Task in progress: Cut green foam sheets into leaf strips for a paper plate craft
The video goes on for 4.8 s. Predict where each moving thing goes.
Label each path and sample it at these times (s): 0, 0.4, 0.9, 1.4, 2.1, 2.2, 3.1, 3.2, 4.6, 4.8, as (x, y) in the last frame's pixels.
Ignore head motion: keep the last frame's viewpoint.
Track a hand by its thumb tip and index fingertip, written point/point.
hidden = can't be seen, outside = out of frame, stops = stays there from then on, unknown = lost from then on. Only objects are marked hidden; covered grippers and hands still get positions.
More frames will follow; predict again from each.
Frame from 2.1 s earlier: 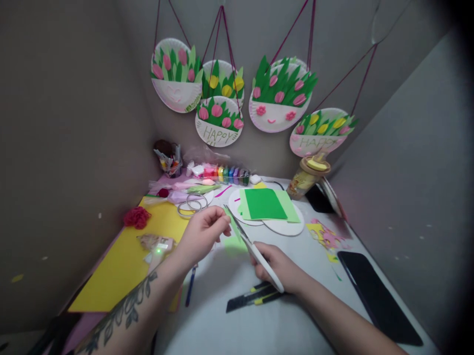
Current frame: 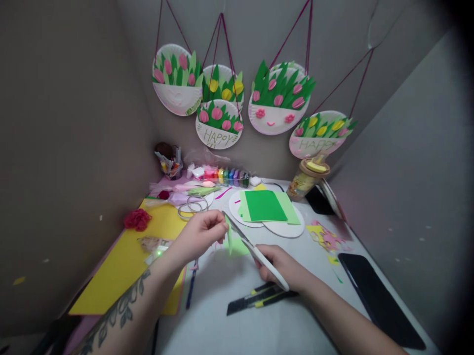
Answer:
white-handled scissors: (256, 251) (254, 237) (252, 244) (250, 237) stops
light green leaf-shaped cutout: (229, 232) (230, 219) (238, 224) (254, 244) (250, 241) (250, 241) (262, 238) (260, 238) (249, 240) (244, 240)
left hand: (228, 226)/(223, 235) (227, 218)/(222, 225) (237, 221)/(232, 228) (254, 240)/(249, 244) (253, 244)/(249, 247) (251, 243)/(247, 246) (259, 255)/(254, 257) (258, 252)/(254, 250) (255, 244)/(244, 250) (247, 234)/(237, 242)
right hand: (255, 276)/(263, 270) (259, 252)/(261, 247) (260, 243)/(254, 241) (258, 252)/(260, 260) (257, 249)/(259, 257) (257, 251)/(260, 258) (258, 245)/(266, 252) (258, 249)/(268, 255) (254, 255)/(261, 262) (255, 253)/(259, 258)

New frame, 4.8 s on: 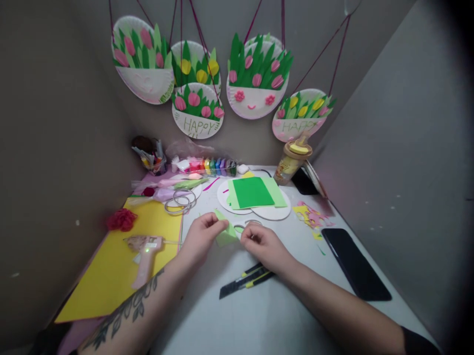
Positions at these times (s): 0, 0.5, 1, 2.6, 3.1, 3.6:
right hand: (241, 240)/(245, 244) (241, 241)/(248, 246) (243, 238)/(247, 245) (236, 206)/(240, 213) (250, 240)/(245, 234) (249, 236)/(248, 232)

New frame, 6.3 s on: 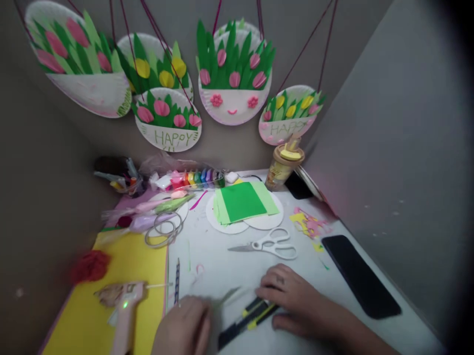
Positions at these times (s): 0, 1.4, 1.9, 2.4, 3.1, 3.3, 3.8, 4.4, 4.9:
black and yellow utility knife: (253, 316) (248, 245) (256, 245) stops
small light green foam rectangle: hidden (243, 332) (230, 296) (220, 281) (201, 284) (200, 289) (205, 289) (212, 289) (231, 305)
right hand: (273, 321)/(258, 298) (258, 252)/(254, 237) (240, 283)/(242, 286) (248, 289)/(234, 276) (239, 315)/(230, 274) (255, 287)/(237, 276) outside/(219, 354) (247, 288)/(241, 261) (270, 258)/(263, 248)

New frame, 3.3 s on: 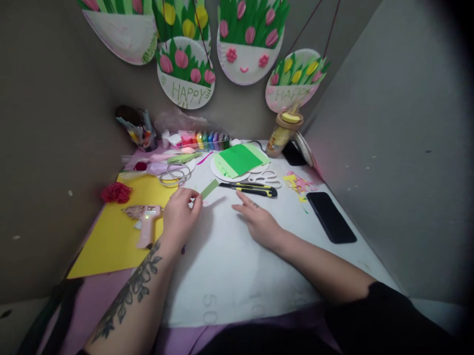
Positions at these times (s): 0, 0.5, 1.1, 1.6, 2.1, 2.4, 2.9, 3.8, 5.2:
small light green foam rectangle: (209, 189) (211, 192) (215, 196) (228, 213) (223, 200) (229, 211) (228, 209) (226, 210) (224, 211)
left hand: (199, 197)/(199, 201) (201, 199)/(202, 203) (205, 203)/(205, 207) (217, 219)/(217, 227) (213, 207)/(213, 212) (220, 219)/(222, 224) (219, 215)/(221, 220) (214, 211)/(213, 219) (210, 225)/(210, 227)
right hand: (246, 213)/(233, 205) (233, 267)/(217, 244) (241, 215)/(237, 199) (261, 191)/(256, 186) (256, 203)/(246, 196) (237, 219)/(236, 219) (235, 212)/(236, 216) (235, 208)/(237, 210) (239, 214)/(234, 214)

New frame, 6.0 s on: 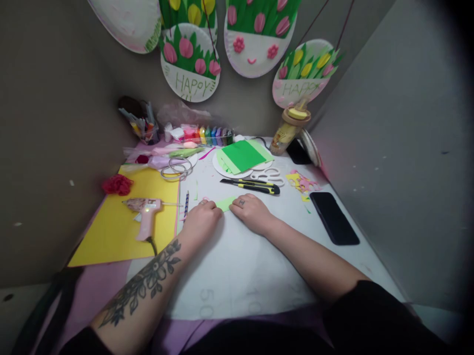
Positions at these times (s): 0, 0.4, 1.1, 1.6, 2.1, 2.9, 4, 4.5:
left hand: (218, 214)/(217, 219) (217, 212)/(217, 215) (213, 207)/(213, 213) (217, 210)/(221, 209) (211, 214)/(210, 218) (207, 217)/(208, 219) (211, 217)/(214, 216) (208, 221)/(209, 220)
right hand: (233, 209)/(232, 211) (232, 207)/(231, 209) (236, 201)/(237, 205) (236, 202)/(233, 203) (238, 208)/(234, 208) (242, 206)/(236, 210) (235, 215)/(219, 210) (248, 213)/(236, 205)

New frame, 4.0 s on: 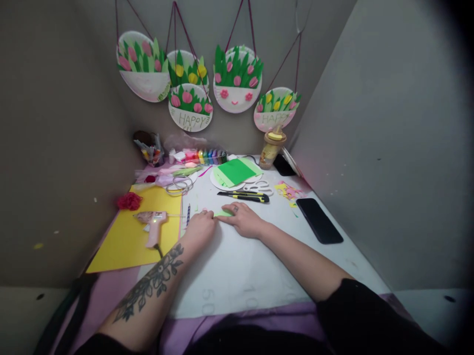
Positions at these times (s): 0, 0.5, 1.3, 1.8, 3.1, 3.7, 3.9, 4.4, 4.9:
black and yellow utility knife: (245, 196) (245, 196) (238, 194) (263, 211) (260, 217) (253, 221) (252, 221) (247, 222) (240, 224)
left hand: (212, 223)/(214, 224) (209, 227)/(210, 227) (214, 217)/(216, 220) (221, 217)/(225, 218) (228, 218)/(232, 217) (225, 216)/(230, 218) (223, 217)/(228, 220) (221, 215)/(218, 220) (222, 215)/(216, 222)
right hand: (232, 222)/(218, 218) (244, 220)/(234, 214) (242, 200)/(242, 192) (265, 213)/(256, 204) (263, 220)/(253, 212) (256, 224)/(247, 215) (256, 225)/(246, 215) (250, 225)/(241, 216) (242, 228)/(234, 218)

